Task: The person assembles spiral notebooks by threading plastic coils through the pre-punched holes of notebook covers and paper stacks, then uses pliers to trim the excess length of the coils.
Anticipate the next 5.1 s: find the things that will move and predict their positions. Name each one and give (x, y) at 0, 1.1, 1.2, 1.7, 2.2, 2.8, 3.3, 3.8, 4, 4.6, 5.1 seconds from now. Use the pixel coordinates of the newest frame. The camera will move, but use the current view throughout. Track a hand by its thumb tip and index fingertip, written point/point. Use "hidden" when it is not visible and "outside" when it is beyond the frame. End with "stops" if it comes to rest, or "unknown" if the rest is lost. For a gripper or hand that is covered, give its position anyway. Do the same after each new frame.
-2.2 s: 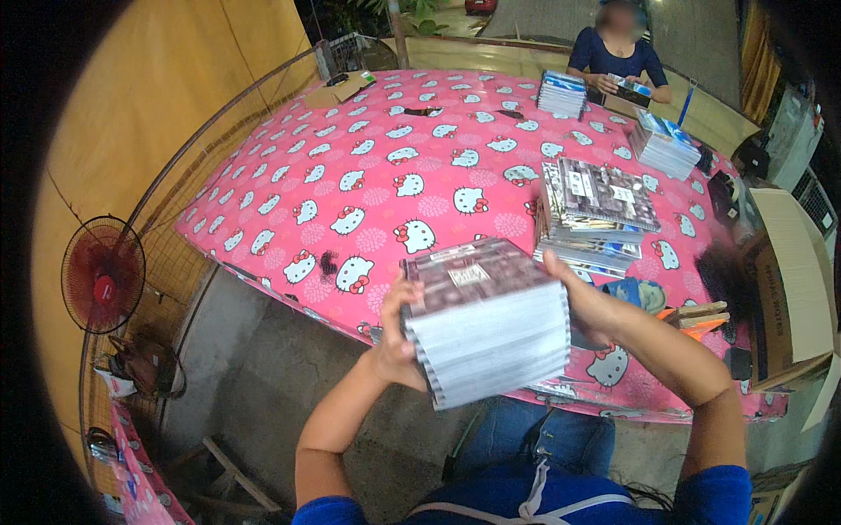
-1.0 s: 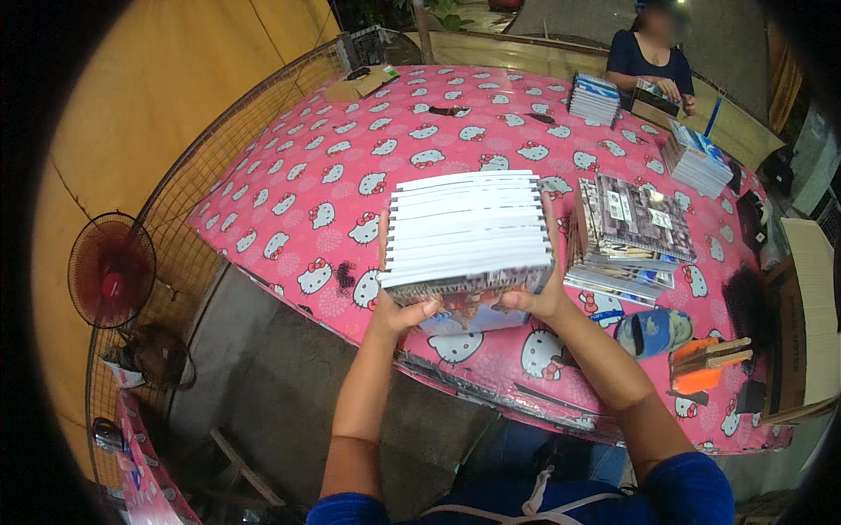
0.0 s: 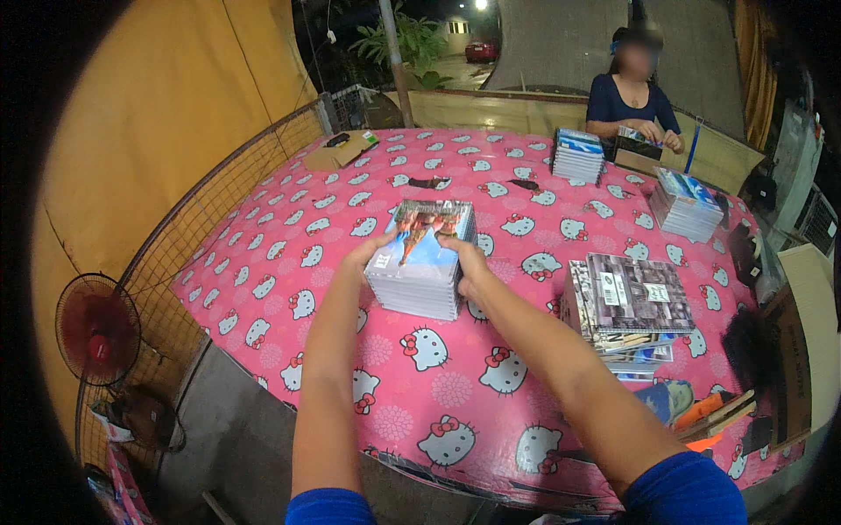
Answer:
stack of bound spiral notebooks: (422, 256) (429, 225) stops
blue-handled pliers: (606, 421) (606, 421) (606, 421) (608, 471) (746, 449) (760, 461) stops
blue slipper: (664, 400) (664, 400) (664, 400) (664, 400) (664, 400) (710, 412) (759, 432) stops
orange and cardboard notebook holder: (710, 420) (710, 420) (710, 420) (710, 420) (723, 427) (600, 491) (631, 461) (623, 461) stops
gray-covered spiral notebook: (639, 293) (639, 293) (639, 293) (639, 293) (639, 293) (639, 293) (656, 306) (553, 360) (456, 394) (531, 450) (531, 450)
Parthenon notebook with gray back: hidden hidden hidden hidden hidden hidden hidden (687, 331) (673, 319) (686, 368) (637, 442)
left hand: (393, 226)/(407, 241) (390, 274)/(382, 270) (410, 279)/(397, 270) (610, 362)/(612, 335) (721, 431)/(723, 393) (583, 498)/(603, 460) (623, 445)/(619, 394) (494, 374)/(461, 335) (427, 376)/(422, 350) (624, 384)/(613, 347) (597, 426)/(571, 356)
right hand: (442, 240)/(450, 242) (521, 285)/(512, 235) (603, 404)/(600, 358) (599, 483)/(598, 471) (728, 460)/(737, 450) (680, 417)/(693, 411) (673, 352)/(672, 329) (600, 476)/(606, 437) (605, 379)/(607, 349) (715, 397)/(721, 365) (641, 466)/(666, 433)

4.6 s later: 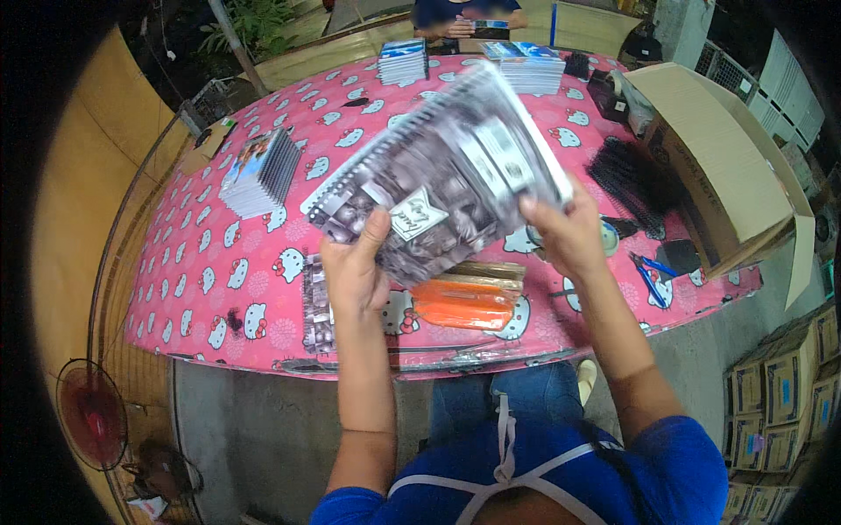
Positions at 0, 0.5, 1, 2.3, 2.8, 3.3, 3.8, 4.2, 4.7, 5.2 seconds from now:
blue slipper: (606, 236) (606, 236) (606, 236) (606, 236) (606, 236) (606, 236) (606, 236) (568, 230) (620, 221) (519, 230)
Parthenon notebook with gray back: (440, 177) (460, 272) (453, 272) (431, 267) (413, 270) (413, 275) (419, 274) (471, 267) (468, 271) (465, 276)
black plastic coil: hidden hidden hidden (559, 243) (539, 254) (529, 256) (522, 259) (556, 258) (567, 259) (542, 265)
left hand: (383, 213)/(375, 189) (417, 269)/(371, 216) (378, 257)/(376, 243) (510, 260)/(501, 250) (509, 266)/(498, 251) (509, 268)/(501, 255) (511, 270)/(504, 246) (505, 276)/(485, 247) (501, 273)/(483, 262) (483, 271)/(459, 243)
right hand: (522, 203)/(523, 172) (520, 308)/(535, 269) (607, 184)/(614, 179) (545, 254)/(539, 237) (542, 260)/(534, 251) (531, 262)/(536, 247) (533, 268)/(536, 252) (579, 238)/(589, 209) (577, 237)/(568, 202) (539, 236)/(520, 196)

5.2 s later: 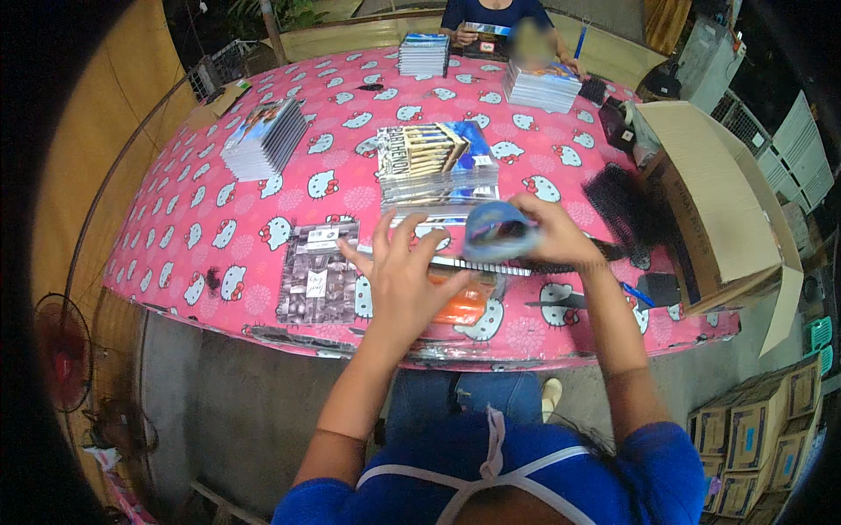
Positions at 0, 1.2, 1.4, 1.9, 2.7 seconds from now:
blue-handled pliers: (636, 294) (636, 294) (621, 293) (536, 332) (577, 285)
Parthenon notebook with gray back: (440, 269) (453, 259) (393, 256) (420, 261) (269, 273)
black plastic coil: (519, 270) (457, 243) (411, 235) (474, 268) (268, 261)
left hand: (459, 268)/(440, 237) (392, 240)/(385, 219) (360, 290)/(347, 280) (465, 315)/(457, 304) (168, 246)/(141, 237)
right hand: (521, 243)/(508, 201) (521, 264)/(527, 230) (613, 296)/(633, 274) (528, 342)/(535, 311) (574, 292)/(587, 271)

